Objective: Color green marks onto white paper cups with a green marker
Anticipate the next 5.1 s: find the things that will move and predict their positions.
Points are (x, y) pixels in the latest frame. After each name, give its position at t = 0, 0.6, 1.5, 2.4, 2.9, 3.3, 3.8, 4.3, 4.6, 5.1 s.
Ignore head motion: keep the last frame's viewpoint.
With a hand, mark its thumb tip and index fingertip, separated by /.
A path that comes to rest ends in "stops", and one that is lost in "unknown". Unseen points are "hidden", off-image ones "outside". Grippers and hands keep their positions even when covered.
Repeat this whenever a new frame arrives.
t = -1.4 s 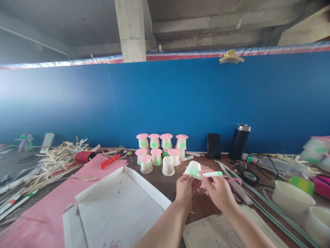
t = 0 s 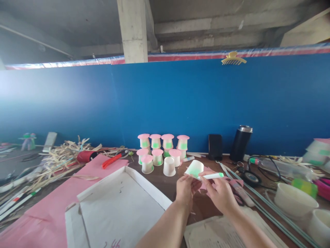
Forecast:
white marker with green end: (213, 176) (214, 175) (221, 174) (219, 174) (219, 173) (217, 174) (216, 174) (218, 173) (214, 175) (215, 174)
left hand: (195, 173)/(195, 176) (195, 173)/(197, 176) (194, 174)/(194, 175) (196, 175)/(195, 175) (196, 175)/(195, 174) (193, 173)/(193, 172) (204, 179)/(202, 171) (204, 181)/(206, 174) (204, 182)/(205, 173) (207, 182)/(206, 172)
right hand: (204, 177)/(201, 174) (204, 176)/(202, 174) (211, 172)/(208, 170) (211, 172)/(207, 170) (211, 172)/(208, 172) (208, 173)/(205, 173) (207, 173)/(206, 177) (209, 172)/(206, 172) (207, 173)/(203, 171) (208, 173)/(204, 169)

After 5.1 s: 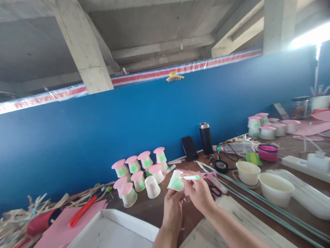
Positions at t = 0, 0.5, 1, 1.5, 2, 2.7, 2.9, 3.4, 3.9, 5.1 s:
left hand: (185, 190)/(182, 179) (185, 190)/(183, 181) (185, 191)/(183, 181) (184, 192)/(180, 177) (184, 192)/(182, 181) (183, 192)/(182, 182) (184, 192)/(181, 180) (184, 191)/(182, 185) (183, 191)/(181, 188) (181, 192)/(182, 190)

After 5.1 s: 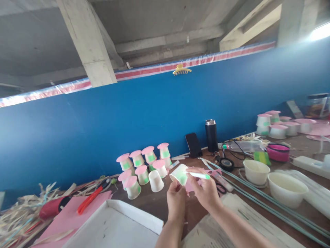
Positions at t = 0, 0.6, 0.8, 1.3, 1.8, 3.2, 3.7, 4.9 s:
left hand: (185, 187)/(186, 185) (185, 188)/(186, 187) (185, 187)/(186, 184) (188, 186)/(187, 184) (171, 177)/(177, 172) (181, 179)/(185, 176) stops

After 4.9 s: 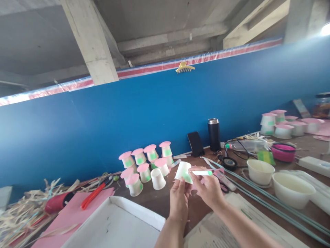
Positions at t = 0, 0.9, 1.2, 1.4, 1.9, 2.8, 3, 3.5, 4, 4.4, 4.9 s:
left hand: (183, 178)/(188, 174) (186, 178)/(190, 175) (184, 178)/(189, 175) (184, 178)/(189, 175) (180, 177)/(181, 173) (180, 177)/(183, 174) (180, 176)/(183, 173) (183, 177)/(186, 176) (181, 177)/(184, 174) (182, 177)/(185, 174) (183, 177)/(187, 176)
right hand: (192, 174)/(190, 172) (193, 172)/(190, 171) (192, 173)/(190, 176) (192, 173)/(190, 174) (193, 174)/(193, 178) (189, 176)/(187, 175) (190, 175)/(187, 174) (189, 176)/(187, 174) (190, 176)/(187, 173) (189, 176)/(187, 175) (191, 174)/(188, 172)

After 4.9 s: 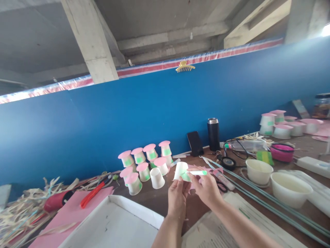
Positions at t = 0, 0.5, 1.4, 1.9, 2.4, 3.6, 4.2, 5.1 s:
white marker with green end: (197, 173) (195, 175) (203, 170) (201, 170) (198, 171) (199, 170) (198, 172) (196, 171)

